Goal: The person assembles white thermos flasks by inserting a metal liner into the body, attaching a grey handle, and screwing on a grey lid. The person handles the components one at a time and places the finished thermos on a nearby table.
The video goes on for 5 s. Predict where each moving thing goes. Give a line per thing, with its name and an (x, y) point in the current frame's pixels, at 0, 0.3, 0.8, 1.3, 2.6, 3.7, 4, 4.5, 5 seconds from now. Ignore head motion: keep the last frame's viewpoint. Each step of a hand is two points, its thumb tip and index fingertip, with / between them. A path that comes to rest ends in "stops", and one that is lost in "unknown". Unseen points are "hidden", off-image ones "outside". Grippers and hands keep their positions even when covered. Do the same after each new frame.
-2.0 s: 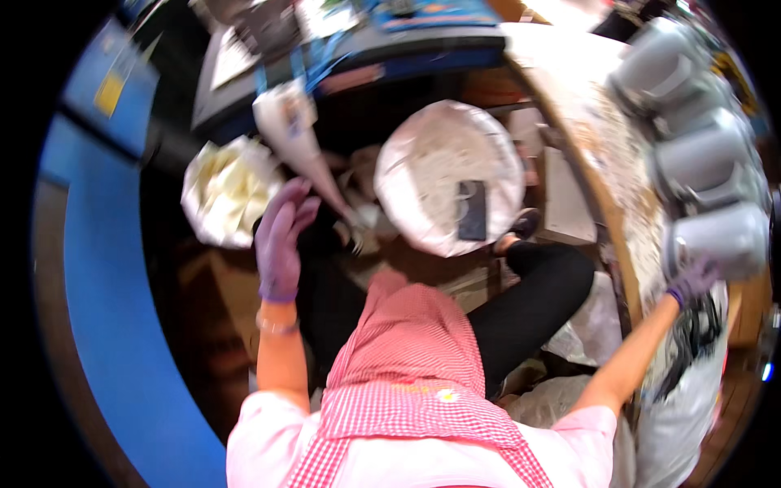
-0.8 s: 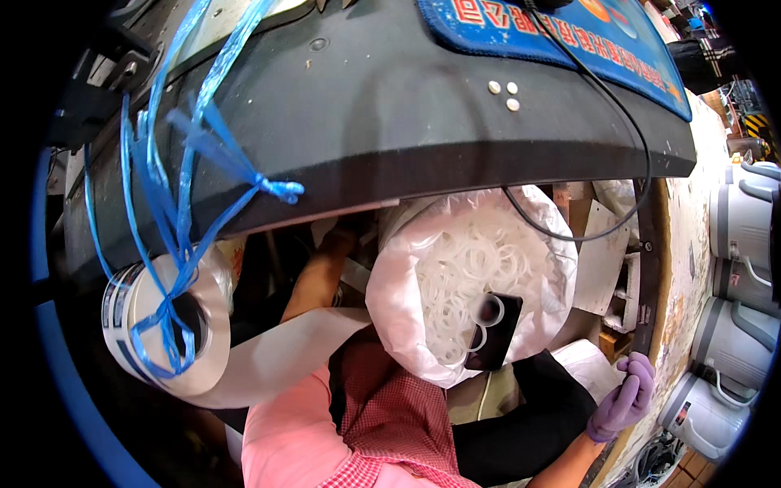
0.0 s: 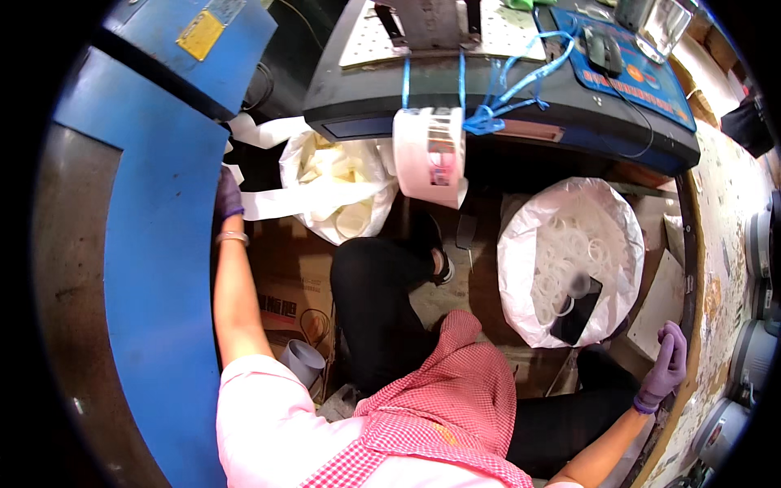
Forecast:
white label backing strip: (299, 199) (381, 187) (425, 205) (413, 201) (364, 220) (362, 197) (351, 205) (424, 197) (377, 203)
left hand: (224, 168)/(217, 170) (338, 185)/(314, 168) (374, 205)/(371, 196) (385, 210)/(388, 200) (274, 209)/(272, 190) (333, 209)/(346, 202) (330, 178)/(316, 152) (389, 177)/(379, 163) (300, 222)/(293, 208)
right hand: (670, 337)/(668, 326) (657, 322)/(656, 316) (630, 306)/(631, 300) (620, 303)/(620, 297) (621, 309)/(620, 302) (620, 308)/(619, 302) (624, 315)/(624, 309) (619, 316)/(618, 310) (634, 321)/(631, 314)

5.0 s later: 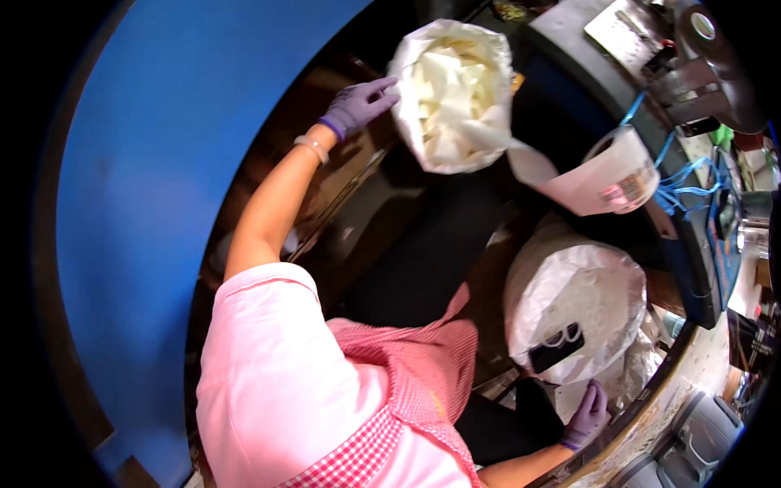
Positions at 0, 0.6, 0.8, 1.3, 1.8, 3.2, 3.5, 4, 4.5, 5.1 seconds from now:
white thermos body: (256, 236) (275, 234) (316, 243) outside outside (601, 469) (603, 439) (586, 461) (567, 451) outside
translucent sealing ring: hidden hidden hidden hidden hidden hidden (602, 327) (578, 407) hidden hidden
left hand: (396, 99)/(395, 82) (286, 226)/(271, 195) (310, 223)/(294, 184) (380, 259)/(472, 206) outside/(568, 463) (482, 378)/(537, 316) (506, 372)/(562, 327) (540, 404)/(592, 378) (538, 418)/(591, 405) (536, 421)/(590, 414)
right hand: (592, 390)/(592, 383) (507, 369)/(513, 360) (417, 337)/(437, 301) (451, 446)/(448, 441) outside (567, 311)/(575, 315) (597, 330)/(601, 327) (552, 426)/(573, 413) (540, 408)/(541, 394) (546, 406)/(546, 401)

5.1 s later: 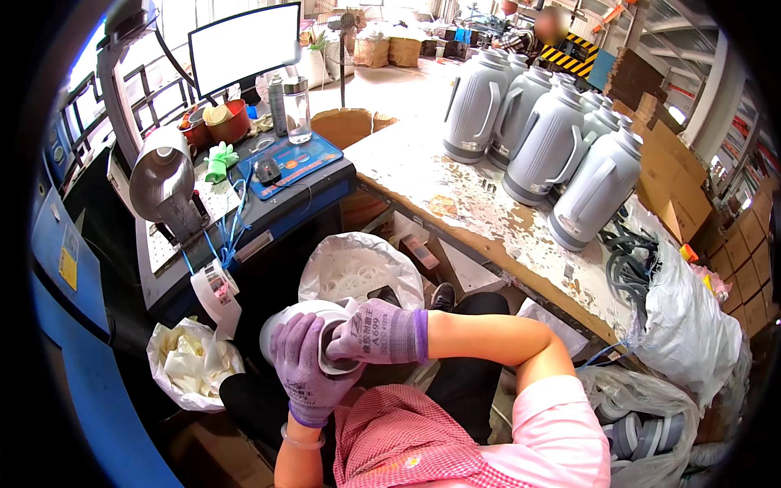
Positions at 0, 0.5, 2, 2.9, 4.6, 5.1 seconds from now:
white thermos body: (305, 335) (273, 335) (320, 328) (309, 325) (328, 331) (328, 341)
small printed sticker: hidden hidden hidden hidden (340, 262) (323, 277)
left hand: (360, 356)/(325, 322) (260, 363)/(213, 330) (327, 393)/(295, 377) (322, 394)/(297, 377) (344, 396)/(300, 379) (345, 400)/(299, 383)
right hand: (349, 350)/(344, 350) (359, 343)/(336, 291) (307, 290)/(300, 255) (541, 203)/(528, 189) (355, 251)/(359, 254) (336, 271)/(341, 275)

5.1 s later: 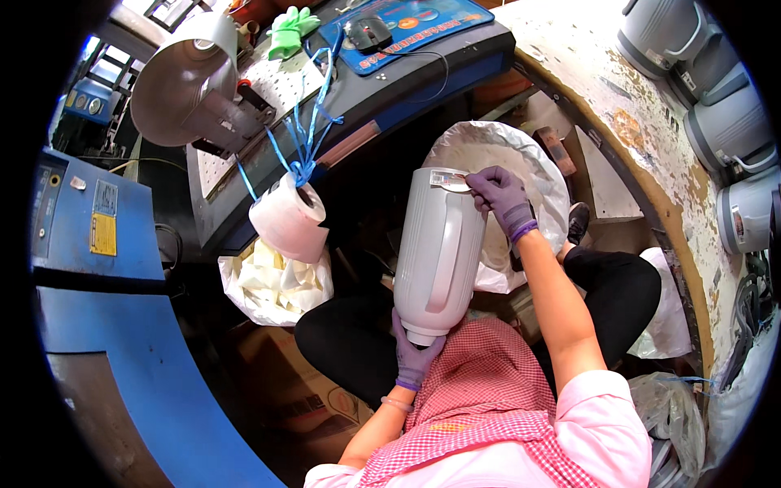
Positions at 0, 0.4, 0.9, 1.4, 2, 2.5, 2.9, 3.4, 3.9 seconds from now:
white thermos body: (439, 254) (438, 257) (431, 250) (459, 249) outside (208, 60) (193, 81) stops
white thermos body: (185, 85) (185, 85) (185, 85) (185, 85) (112, 157) (191, 339) (329, 332) (461, 449) (539, 422)
left hand: (445, 336)/(395, 307) (443, 340)/(395, 310) (410, 339)/(371, 310) (205, 270)/(223, 234) (150, 198)/(157, 184) (334, 379)/(297, 355) (334, 447)/(294, 366) (327, 438)/(324, 341) (418, 443)/(384, 355)
right hand: (469, 177)/(474, 182) (472, 189)/(490, 187) (451, 145)/(456, 127) (583, 233)/(572, 204) outside (243, 34)/outside (414, 376)/(352, 224) (720, 310)/(735, 303) (734, 324)/(743, 317)

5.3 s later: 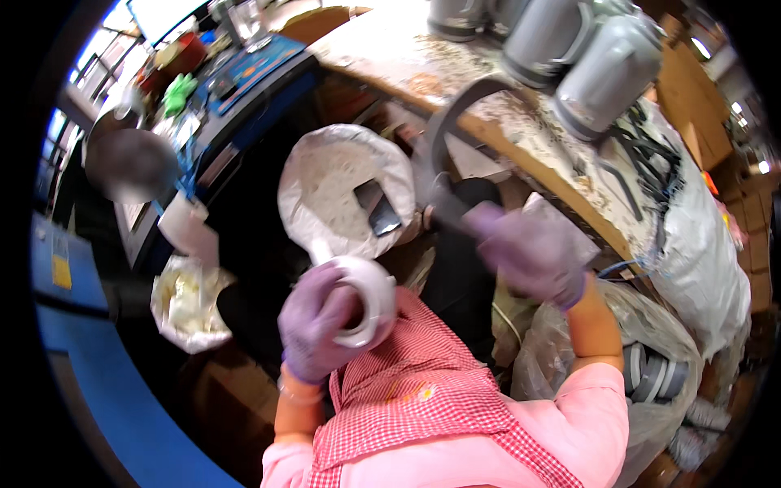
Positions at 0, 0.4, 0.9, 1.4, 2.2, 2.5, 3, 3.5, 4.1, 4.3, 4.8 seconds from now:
white thermos body: (356, 303) (308, 314) (289, 327) (359, 337) (384, 327) (402, 285) (359, 311) (382, 301) (308, 265) (355, 287) (377, 339)
grey carrying handle: (445, 128) (298, 217) (307, 208) (322, 224) (377, 188) (317, 344) (178, 260) (244, 265) (191, 302) (210, 296) (286, 289)
grey and white screw-on cap: hidden hidden hidden hidden hidden hidden (623, 370) (626, 362) (479, 301) (469, 227) (499, 325)
left hand: (381, 313)/(356, 277) (334, 329)/(300, 307) (328, 380)/(293, 367) (289, 307)/(287, 279) (338, 319)/(308, 264) (347, 342)/(323, 292) (246, 309)/(258, 269) (265, 290)/(287, 280) (220, 315)/(226, 296) (242, 311)/(256, 292) (304, 313)/(314, 305)
right hand: (497, 249)/(478, 219) (358, 234)/(349, 173) (350, 216)/(333, 212) (385, 212)/(360, 236) (458, 196)/(403, 192) (370, 418)/(357, 371) (619, 365)/(647, 352) (614, 367)/(646, 350) (485, 307)/(479, 283) (467, 298)/(483, 226) (515, 343)/(524, 326)

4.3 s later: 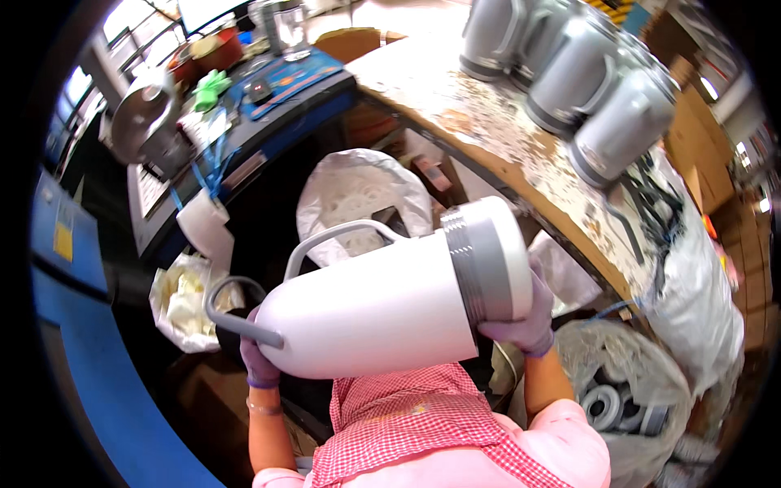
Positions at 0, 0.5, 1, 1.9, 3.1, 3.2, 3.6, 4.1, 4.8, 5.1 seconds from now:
white thermos body: (366, 311) (393, 362) (340, 267) (369, 332) (482, 30) (461, 33) (445, 43) stops
white thermos body: hidden (305, 472) (305, 472) (305, 472) (305, 472) (305, 472) (305, 472) outside (253, 371) (346, 329)
grey carrying handle: (217, 303) (303, 306) (141, 279) (193, 295) (446, 25) (431, 30) hidden hidden hidden hidden
grey and white screw-on cap: (491, 262) (515, 353) (486, 246) (475, 343) (444, 98) (447, 95) hidden hidden (432, 75) (432, 75)
small printed sticker: hidden hidden (422, 216) hidden (492, 93) (469, 85) hidden hidden hidden hidden
left hand: (249, 322)/(265, 305) (312, 331)/(322, 324) (229, 299)/(207, 264) (171, 414)/(111, 403) (257, 268)/(255, 227) (199, 301)/(203, 269) (255, 464)/(265, 464) (305, 463)/(297, 464) (181, 381)/(198, 328) (333, 314)/(345, 249)
right hand: (482, 328)/(501, 262) (527, 370)/(537, 353) (496, 326)/(483, 235) (426, 324)/(414, 309) (524, 73)/(520, 62) (487, 56)/(495, 47) (464, 70)/(475, 60) (389, 251)/(381, 242) (379, 347)/(348, 331) (351, 315)/(326, 254)

